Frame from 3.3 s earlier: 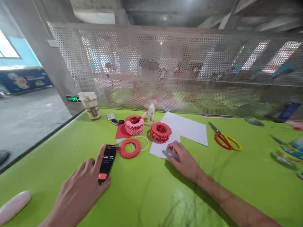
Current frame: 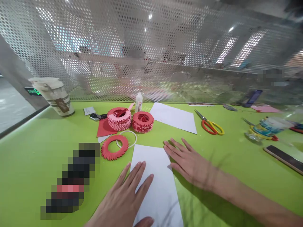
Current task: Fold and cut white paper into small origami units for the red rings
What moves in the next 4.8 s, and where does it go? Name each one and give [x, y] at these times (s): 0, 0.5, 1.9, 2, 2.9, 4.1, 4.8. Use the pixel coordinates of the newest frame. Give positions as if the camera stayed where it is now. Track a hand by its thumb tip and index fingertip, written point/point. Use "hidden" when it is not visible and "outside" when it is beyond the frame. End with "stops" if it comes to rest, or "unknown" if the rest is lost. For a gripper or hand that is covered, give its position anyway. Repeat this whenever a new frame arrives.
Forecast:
white paper sheet: [156, 184] [154, 183] [154, 184] [154, 184] [158, 190] [150, 174] [151, 174]
left hand: [146, 216]/[154, 177] [153, 217]/[158, 188] [149, 215]/[154, 198] [149, 212]/[154, 198] [130, 177]/[140, 172] [126, 168]/[144, 165] [139, 184]/[150, 176]
right hand: [170, 164]/[161, 148] [170, 162]/[163, 147] [167, 147]/[162, 147] [167, 147]/[163, 148] [157, 173]/[157, 155] [168, 160]/[163, 165] [157, 162]/[151, 152]

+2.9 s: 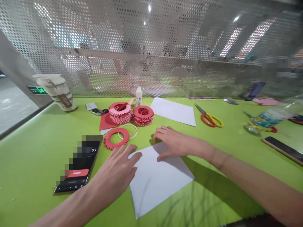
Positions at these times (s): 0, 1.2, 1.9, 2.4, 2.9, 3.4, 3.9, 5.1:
white paper sheet: [157, 175] [149, 161] [151, 162] [154, 160] [157, 160] [155, 160] [154, 160] [153, 158]
left hand: [131, 164]/[141, 160] [127, 156]/[144, 153] [140, 170]/[150, 163] [135, 172]/[153, 165] [129, 176]/[154, 166] [139, 185]/[157, 162] [143, 187]/[155, 164] [143, 177]/[154, 166]
right hand: [157, 161]/[157, 145] [167, 149]/[162, 153] [157, 151]/[151, 143] [156, 153]/[152, 142] [164, 151]/[157, 144] [164, 150]/[158, 145] [164, 150]/[158, 145] [166, 165]/[156, 167]

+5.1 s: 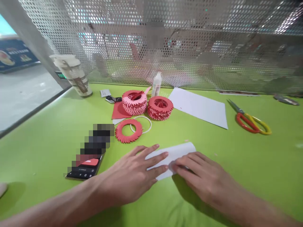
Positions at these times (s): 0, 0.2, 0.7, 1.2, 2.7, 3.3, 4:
left hand: [154, 179]/[169, 169] [154, 177]/[168, 168] [153, 174]/[170, 169] [167, 179]/[162, 151] [148, 195]/[152, 164] [143, 199]/[157, 171] [144, 198]/[159, 170]
right hand: [184, 172]/[171, 171] [191, 180]/[173, 173] [165, 215]/[168, 171] [166, 207]/[168, 175] [163, 189]/[167, 177] [170, 162]/[167, 148] [152, 148]/[154, 130]

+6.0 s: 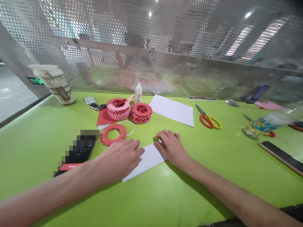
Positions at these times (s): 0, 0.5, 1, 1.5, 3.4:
left hand: [139, 158]/[139, 159] [126, 155]/[132, 156] [105, 165]/[105, 172] [132, 200]/[141, 175] [110, 210]/[121, 193]
right hand: [157, 141]/[158, 141] [156, 141]/[157, 143] [156, 141]/[157, 143] [145, 166]/[146, 161] [163, 157]/[163, 152]

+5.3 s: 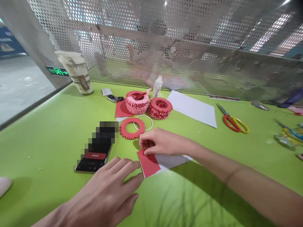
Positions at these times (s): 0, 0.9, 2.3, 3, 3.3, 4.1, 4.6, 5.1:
white paper sheet: [166, 161] [167, 155] [169, 156] [170, 156] [168, 157] [168, 158] [168, 158] [182, 166]
small red paper piece: [149, 163] [148, 163] [148, 163] [149, 163] [148, 164] [141, 82] hidden hidden
right hand: [145, 154]/[146, 152] [152, 166]/[149, 152] [152, 166]/[150, 153] [150, 162]/[148, 153] [149, 158]/[146, 151] [149, 77]/[144, 80] [156, 95]/[149, 92] [176, 159]/[179, 160]

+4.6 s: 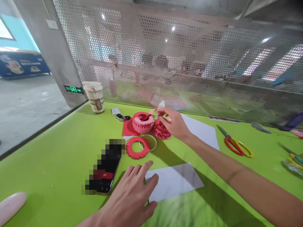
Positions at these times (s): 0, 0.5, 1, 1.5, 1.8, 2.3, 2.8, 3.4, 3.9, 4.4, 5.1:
white paper sheet: [173, 182] [186, 191] [181, 189] [173, 182] [171, 177] [169, 172] [167, 173] [167, 173] [174, 190] [174, 199] [177, 224]
left hand: [151, 199]/[156, 182] [150, 191]/[157, 177] [175, 168]/[175, 167] [175, 174]/[165, 156] [172, 171]/[164, 157] [170, 167]/[161, 151] [170, 166]/[160, 152] [169, 166]/[160, 153] [173, 169]/[168, 179] [170, 172]/[168, 181] [176, 186]/[170, 198]
right hand: [160, 119]/[154, 116] [180, 183]/[183, 184] [183, 167]/[174, 162] [178, 171]/[171, 156] [179, 165]/[170, 156] [175, 170]/[172, 158] [174, 173]/[168, 161] [173, 172]/[172, 158] [176, 178]/[185, 187] [174, 183]/[185, 192] [174, 207]/[191, 206]

